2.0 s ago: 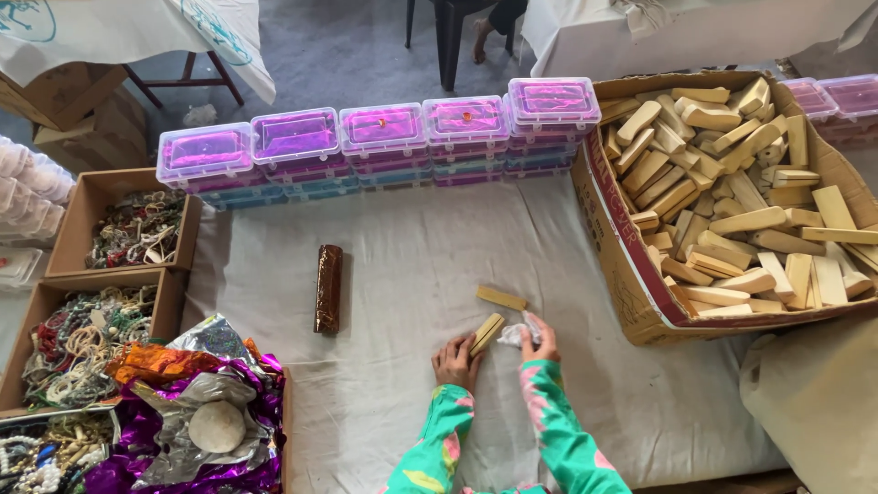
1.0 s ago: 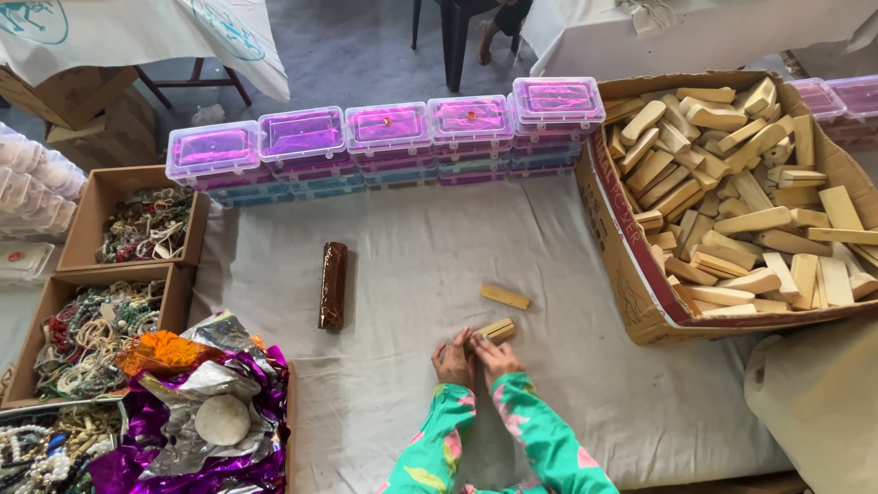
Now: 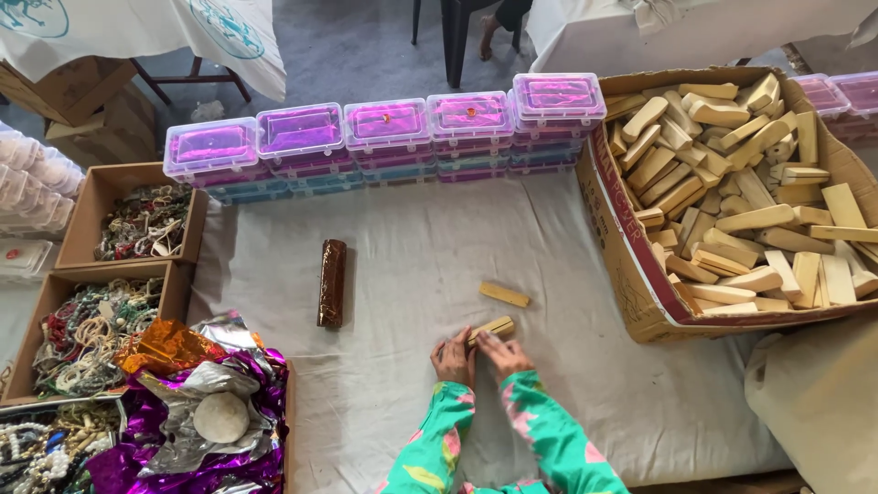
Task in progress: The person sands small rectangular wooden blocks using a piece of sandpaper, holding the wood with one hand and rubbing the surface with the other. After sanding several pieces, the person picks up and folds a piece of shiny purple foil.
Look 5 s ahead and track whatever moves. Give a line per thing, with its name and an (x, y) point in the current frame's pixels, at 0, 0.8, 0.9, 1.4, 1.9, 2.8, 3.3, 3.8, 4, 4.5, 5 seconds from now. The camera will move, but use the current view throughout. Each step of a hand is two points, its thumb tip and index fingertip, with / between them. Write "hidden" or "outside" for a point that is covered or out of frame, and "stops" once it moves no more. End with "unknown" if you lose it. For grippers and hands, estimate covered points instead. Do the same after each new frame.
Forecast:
whitish piece of sandpaper: (484, 338) (515, 331) (514, 332) (510, 325) (519, 315) (495, 317) (491, 315) (509, 313) (490, 345) (489, 334) (505, 327)
right hand: (499, 356)/(477, 336) (511, 329)/(512, 312) (503, 334)/(510, 314) (504, 324)/(507, 312) (536, 306)/(534, 302) (496, 316)/(492, 311) (486, 317)/(485, 308) (506, 314)/(509, 305) (496, 357)/(487, 340) (501, 341)/(489, 327) (515, 347)/(497, 331)

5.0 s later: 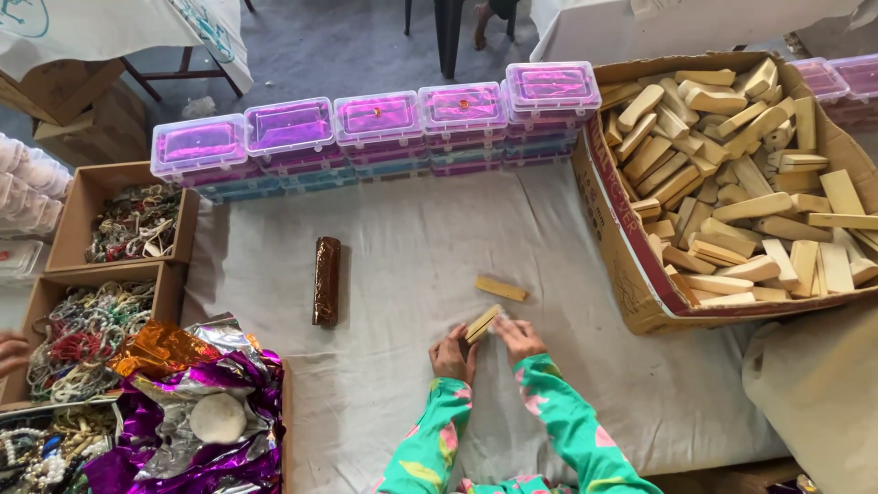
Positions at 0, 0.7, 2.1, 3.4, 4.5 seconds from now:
small grooved wooden block: (481, 324) (492, 316) hidden (466, 312) (430, 299)
whitish piece of sandpaper: (498, 321) (486, 333) (496, 348) (518, 335) (515, 334)
left hand: (475, 344)/(462, 325) (482, 349)/(471, 324) (476, 352)/(482, 322) (462, 320)/(452, 308) (484, 314)/(485, 300)
right hand: (508, 341)/(490, 325) (499, 346)/(485, 330) (494, 354)/(490, 345) (520, 339)/(516, 327) (517, 335)/(514, 325)

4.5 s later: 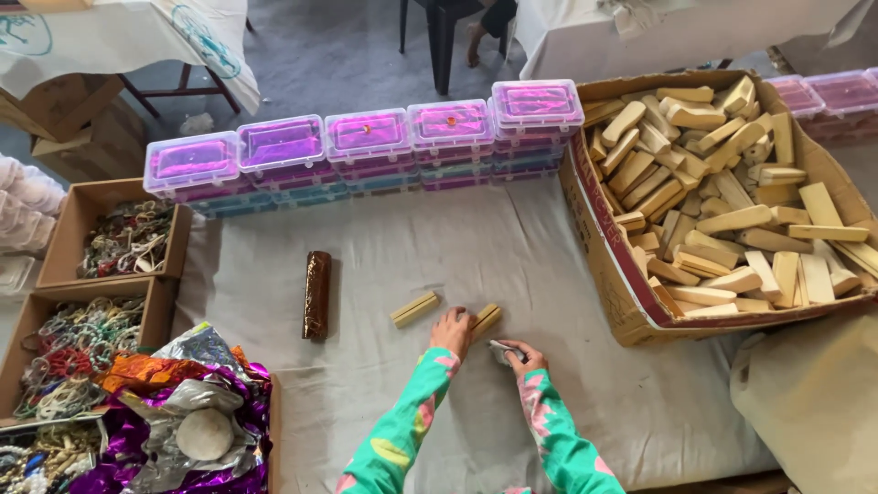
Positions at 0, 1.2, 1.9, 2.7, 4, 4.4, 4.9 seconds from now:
small grooved wooden block: (483, 320) (478, 333) (478, 338) stops
whitish piece of sandpaper: (503, 351) (485, 344) (501, 328) (468, 345) stops
left hand: (472, 331)/(472, 317) (470, 357)/(459, 339) (466, 358)/(460, 337) stops
right hand: (506, 352)/(502, 341) (492, 351)/(487, 337) (502, 333)/(490, 324) (474, 357)/(457, 348) (484, 363)/(464, 351) (472, 369)/(458, 355) (475, 364)/(461, 348)

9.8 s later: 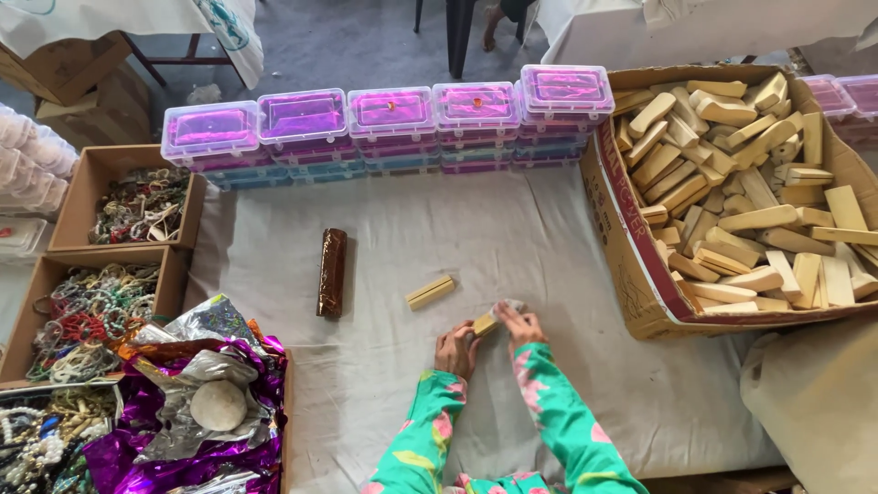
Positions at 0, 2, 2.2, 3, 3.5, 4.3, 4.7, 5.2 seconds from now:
whitish piece of sandpaper: (509, 307) (512, 313) (511, 314) (510, 316) (508, 317) (490, 327) (492, 328) (511, 314)
right hand: (513, 334)/(491, 309) (509, 326)/(496, 313) (510, 327)/(496, 314) (507, 334)/(492, 314) (507, 343)/(494, 317) (506, 346)/(489, 323) (503, 350)/(482, 327) (523, 339)/(498, 313)

